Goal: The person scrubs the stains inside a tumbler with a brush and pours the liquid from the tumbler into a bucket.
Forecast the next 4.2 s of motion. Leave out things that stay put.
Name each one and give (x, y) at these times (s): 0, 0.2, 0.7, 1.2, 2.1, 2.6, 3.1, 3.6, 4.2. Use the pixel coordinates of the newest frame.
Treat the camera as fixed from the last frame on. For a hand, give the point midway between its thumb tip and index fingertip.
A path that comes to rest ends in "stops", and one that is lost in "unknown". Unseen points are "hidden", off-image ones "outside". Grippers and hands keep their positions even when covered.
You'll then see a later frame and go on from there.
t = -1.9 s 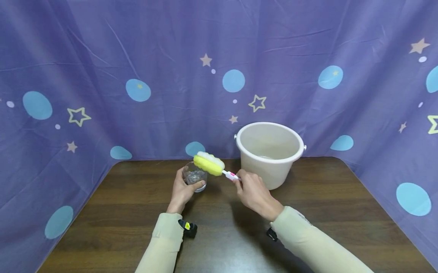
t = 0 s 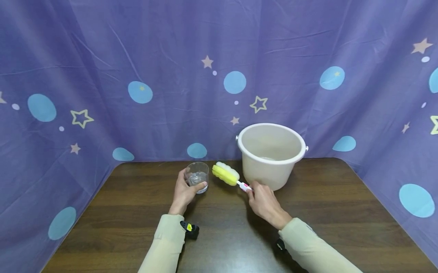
yellow sponge brush with pink handle: (249, 190) (249, 190) (246, 194) (246, 197) stops
right hand: (244, 192) (243, 192) (242, 194) (242, 200) (240, 202) (248, 195) (256, 190) (264, 183) (282, 169)

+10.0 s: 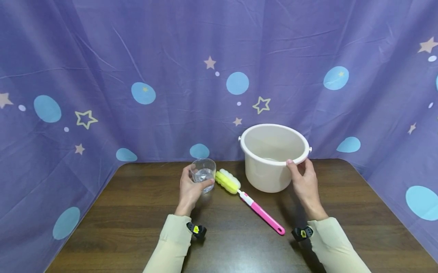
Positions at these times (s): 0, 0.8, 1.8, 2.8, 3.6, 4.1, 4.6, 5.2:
clear glass tumbler: (204, 174) (206, 173) (217, 170) (226, 162) (230, 155) (232, 152) (232, 150) (233, 148)
left hand: (199, 173) (202, 172) (213, 169) (222, 159) (226, 153) (228, 150) stops

